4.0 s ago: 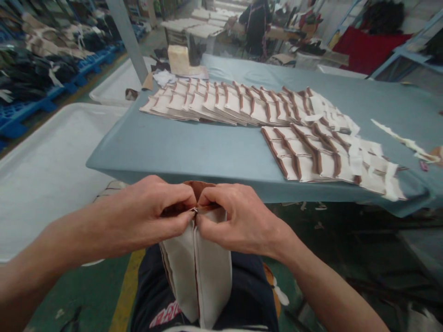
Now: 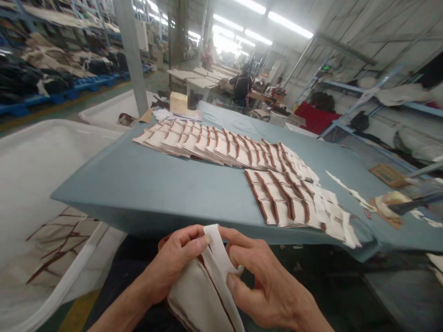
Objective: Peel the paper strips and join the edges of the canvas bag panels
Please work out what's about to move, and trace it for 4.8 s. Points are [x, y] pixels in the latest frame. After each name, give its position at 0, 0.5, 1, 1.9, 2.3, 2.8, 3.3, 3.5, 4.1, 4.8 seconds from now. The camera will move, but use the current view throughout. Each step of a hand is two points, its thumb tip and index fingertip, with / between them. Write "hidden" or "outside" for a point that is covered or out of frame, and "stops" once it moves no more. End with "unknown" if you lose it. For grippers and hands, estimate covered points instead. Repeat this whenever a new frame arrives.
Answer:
cream canvas bag with brown lining: [201, 290] [197, 322] [196, 331] [169, 318] [179, 292] [179, 280] [181, 278] [180, 280] [175, 286] [176, 287]
white paper strip: [219, 251] [206, 267] [194, 273] [192, 267] [196, 277] [197, 267] [196, 267] [193, 269] [186, 275] [192, 285]
left hand: [213, 240]/[216, 244] [208, 263]/[207, 276] [205, 286]/[189, 320] [170, 297]/[163, 322] [184, 272]/[192, 285] [185, 265]/[195, 275] [186, 262]/[192, 282] [185, 264]/[191, 281] [178, 270]/[182, 282] [185, 278]/[186, 291]
right hand: [233, 276]/[243, 280] [232, 300]/[226, 302] [191, 268]/[189, 270] [192, 258]/[194, 272] [192, 276]/[197, 287] [200, 261]/[204, 274] [199, 260]/[203, 276] [196, 263]/[202, 278] [186, 268]/[197, 278] [187, 274]/[198, 287]

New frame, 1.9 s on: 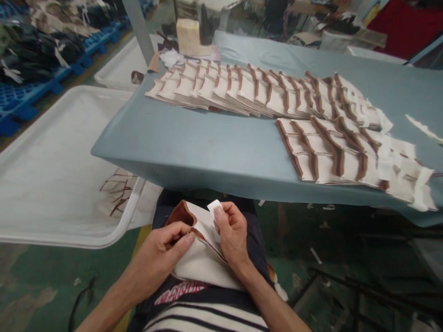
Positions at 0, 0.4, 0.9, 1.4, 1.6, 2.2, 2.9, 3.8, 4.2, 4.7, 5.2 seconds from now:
cream canvas bag with brown lining: [198, 247] [203, 230] [203, 221] [205, 219] [203, 221] [199, 225] [200, 226] [209, 255] [205, 263] [208, 259] [211, 251]
white paper strip: [215, 211] [218, 218] [220, 211] [217, 211] [215, 213] [208, 215] [213, 223] [214, 257] [211, 258] stops
left hand: [197, 233]/[194, 249] [207, 214]/[216, 226] [207, 209]/[219, 218] [208, 206]/[216, 224] [207, 207]/[215, 223] [201, 213]/[207, 223] [208, 220]/[210, 230] [201, 230]/[204, 246] [201, 229]/[212, 246] [192, 226]/[204, 231] [193, 226]/[208, 240]
right hand: [215, 204]/[218, 216] [215, 218]/[221, 228] [223, 206]/[227, 218] [222, 206]/[227, 219] [219, 208]/[225, 221] [208, 212]/[221, 221] [210, 216]/[222, 228] [205, 226]/[219, 235] [221, 227]/[219, 208] [216, 238]/[231, 238] [220, 230]/[220, 236]

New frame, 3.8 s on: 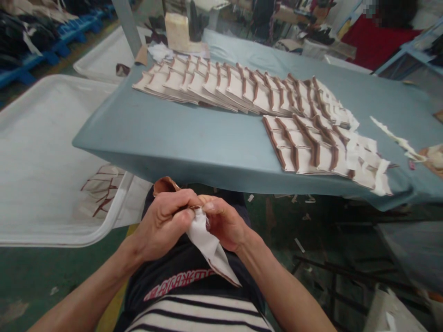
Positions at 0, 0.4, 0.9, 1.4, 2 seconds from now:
left hand: [191, 210]/[193, 225] [189, 206]/[200, 220] [181, 205]/[193, 208] [182, 206]/[197, 215] [190, 204]/[186, 221]
right hand: [194, 207]/[207, 217] [208, 202]/[206, 186] [203, 213]/[217, 212] [207, 205]/[208, 212] [217, 208]/[204, 215]

